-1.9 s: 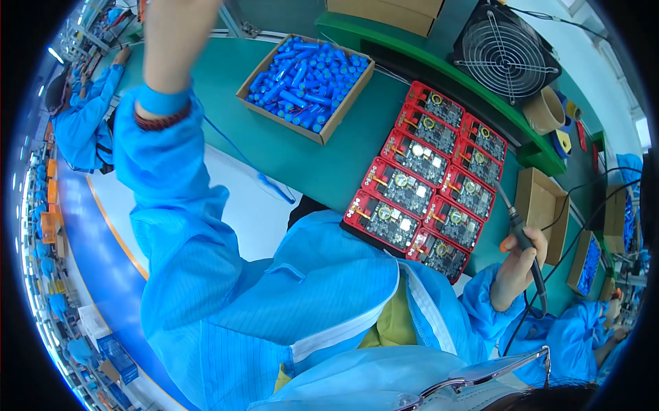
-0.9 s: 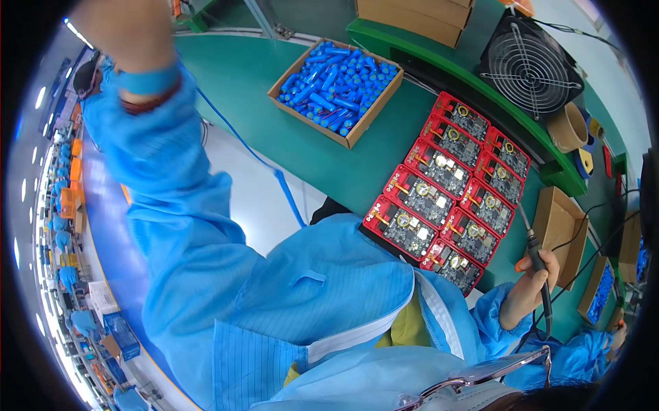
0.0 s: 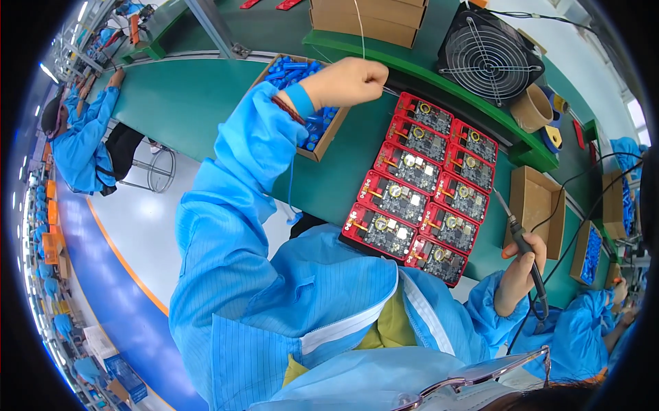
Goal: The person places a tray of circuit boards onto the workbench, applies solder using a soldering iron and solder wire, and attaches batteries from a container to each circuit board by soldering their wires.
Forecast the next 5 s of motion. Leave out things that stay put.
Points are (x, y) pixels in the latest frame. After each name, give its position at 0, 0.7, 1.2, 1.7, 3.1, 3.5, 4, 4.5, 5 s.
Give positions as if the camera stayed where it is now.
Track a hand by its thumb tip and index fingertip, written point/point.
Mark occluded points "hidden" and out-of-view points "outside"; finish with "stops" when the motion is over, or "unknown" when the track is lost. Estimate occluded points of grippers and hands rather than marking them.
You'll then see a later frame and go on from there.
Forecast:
soldering iron: (521, 241) (521, 225) (514, 237) (510, 228) (470, 228) (480, 227) (478, 228) (475, 236) (479, 245)
solder wire: (361, 33) (257, 86) (200, 131) (209, 116) (372, 195) (373, 205) (377, 206) (363, 196) (349, 187)
blue battery with wires: hidden hidden hidden hidden (445, 227) (450, 240) (452, 235) (441, 257) (433, 261)
right hand: (532, 253)/(526, 234) (535, 242)/(526, 220) (521, 260)/(515, 234) (518, 249)/(510, 225) (453, 227)/(465, 210) (463, 229)/(475, 212) (462, 229)/(475, 214) (462, 234)/(472, 221) (465, 242)/(479, 236)

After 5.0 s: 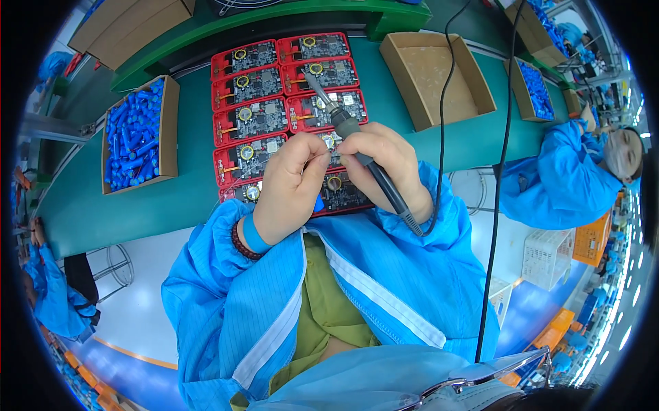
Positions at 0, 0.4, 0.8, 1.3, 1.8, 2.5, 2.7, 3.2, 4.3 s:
soldering iron: (360, 152) (473, 91) (405, 122) (298, 189) (298, 186) (303, 180) (302, 179) (302, 182) (364, 121)
solder wire: (191, 191) (181, 191) (179, 207) (185, 212) (185, 211) (182, 206) (182, 204) (183, 206) (97, 187)
blue battery with wires: (317, 203) (238, 185) hidden hidden hidden (236, 231) (236, 231) (238, 232) (227, 221)
left hand: (324, 156)/(324, 156) (230, 144)/(232, 145) (231, 187)/(229, 186) (238, 195)/(234, 194) (237, 192)/(234, 192) (238, 191)/(234, 189) (238, 190)/(234, 189) (238, 190)/(236, 190) (131, 145)/(130, 134)
right hand: (346, 158)/(346, 145) (452, 87)/(457, 76) (413, 124)/(396, 116) (292, 197)/(287, 189) (292, 196)/(288, 188) (294, 188)/(289, 182) (292, 189)/(288, 183) (297, 193)/(292, 184) (389, 130)/(365, 114)

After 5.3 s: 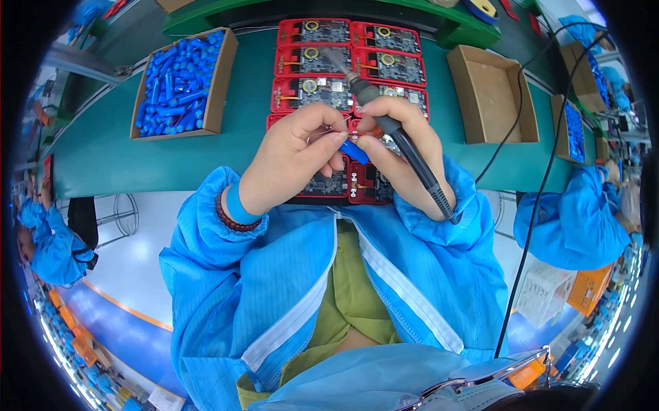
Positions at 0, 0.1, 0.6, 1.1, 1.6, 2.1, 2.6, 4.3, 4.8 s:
soldering iron: (387, 123) (390, 125) (394, 134) (456, 123) (499, 103) (368, 129) (362, 124) (391, 117) (451, 119)
solder wire: hidden hidden (265, 137) (240, 123) (216, 147) (221, 138) (224, 136) (218, 134) hidden
blue battery with wires: (353, 151) (360, 157) hidden hidden hidden hidden hidden hidden (260, 134)
left hand: (342, 136)/(346, 133) (351, 138)/(354, 135) (355, 142)/(354, 139) (330, 113)/(332, 112) (287, 109)/(287, 110) (285, 121)/(283, 119) (288, 121)/(286, 119) (285, 117)/(281, 118) (206, 92)/(205, 86)
right hand: (365, 143)/(368, 109) (369, 140)/(370, 111) (377, 141)/(374, 120) (438, 128)/(438, 109) (505, 110)/(497, 98) (359, 129)/(352, 128) (352, 123)/(345, 121) (397, 121)/(382, 112) (474, 129)/(447, 112)

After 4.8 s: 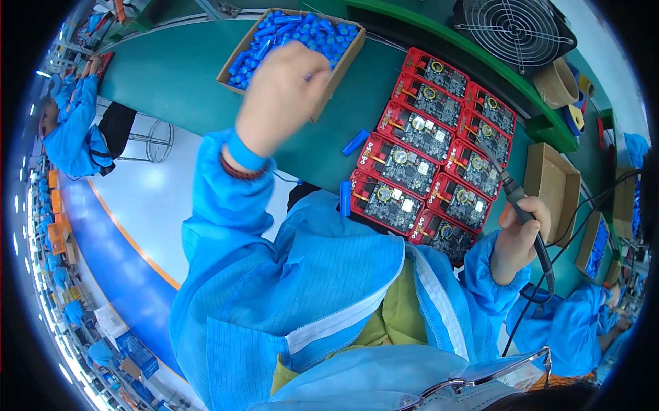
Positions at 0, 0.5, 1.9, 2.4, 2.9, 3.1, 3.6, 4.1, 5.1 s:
soldering iron: (522, 209) (519, 207) (493, 185) (473, 191) (513, 198) (563, 204) (517, 182) (475, 144) (473, 143)
solder wire: hidden hidden hidden (380, 145) (360, 116) (353, 107) (338, 88) stops
left hand: (325, 77)/(326, 71) (275, 53)/(277, 46) (441, 189)/(441, 189) (449, 178)/(449, 174) (430, 138)/(431, 136) (404, 100)/(405, 100) (404, 104)/(399, 101) (401, 108)/(398, 106) (401, 108)/(398, 106)
right hand: (536, 225)/(519, 200) (532, 220)/(517, 193) (462, 190)/(476, 172) (460, 187)/(470, 175) (500, 195)/(511, 182) (555, 196)/(566, 187) (520, 181)/(509, 169) (466, 133)/(456, 131) (465, 132)/(456, 129)

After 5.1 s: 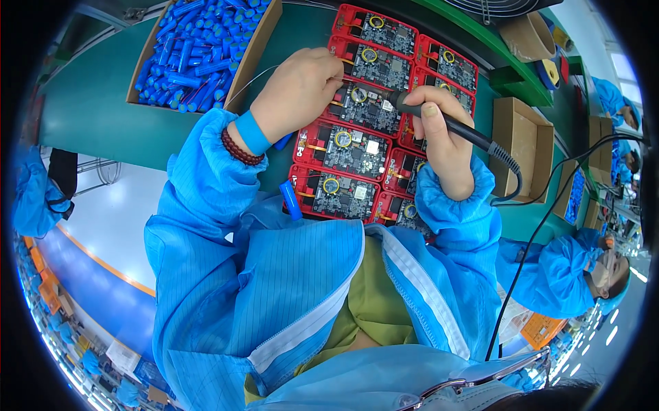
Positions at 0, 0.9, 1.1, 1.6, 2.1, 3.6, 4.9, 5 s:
soldering iron: (432, 115) (463, 144) (494, 170) (506, 182) (463, 153) (438, 175) (541, 175) (551, 174)
solder wire: (257, 76) (250, 79) (262, 79) (146, 75) hidden hidden hidden (240, 79)
blue battery with wires: hidden hidden hidden hidden (316, 88) (362, 197) hidden hidden
left hand: (337, 80)/(334, 77) (336, 79)/(333, 76) (341, 80)/(337, 77) (211, 61)/(213, 51) (294, 102)/(296, 75) (399, 173)/(402, 168) (326, 49)/(326, 48) (324, 44)/(322, 44)
right hand: (421, 104)/(409, 99) (471, 149)/(452, 129) (512, 189)/(487, 151) (527, 202)/(500, 162) (451, 168)/(451, 140) (412, 175)/(427, 165) (537, 158)/(549, 149) (549, 156)/(554, 147)

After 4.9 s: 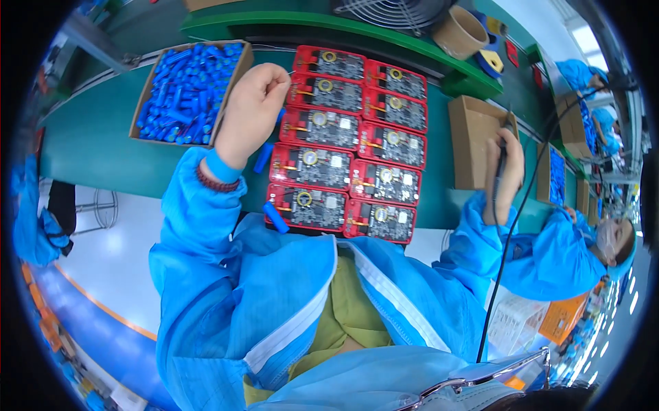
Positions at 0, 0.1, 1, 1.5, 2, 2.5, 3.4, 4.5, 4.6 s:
soldering iron: (502, 156) (511, 152) (380, 86) (376, 87) (385, 87) (381, 87) (378, 87) stops
solder wire: hidden (222, 116) (245, 100) (246, 99) (244, 92) (245, 93) (245, 94) hidden hidden
left hand: (286, 84)/(286, 84) (285, 81)/(284, 82) (310, 77)/(306, 77) (310, 77)/(306, 77) (308, 71)/(304, 70) (307, 76)/(303, 73) (308, 77)/(303, 75) unknown
right hand: (495, 142)/(503, 130) (504, 135)/(508, 126) (364, 74)/(357, 80) (359, 78)/(354, 82) (368, 75)/(361, 79) (365, 76)/(358, 79) (363, 78)/(355, 79) stops

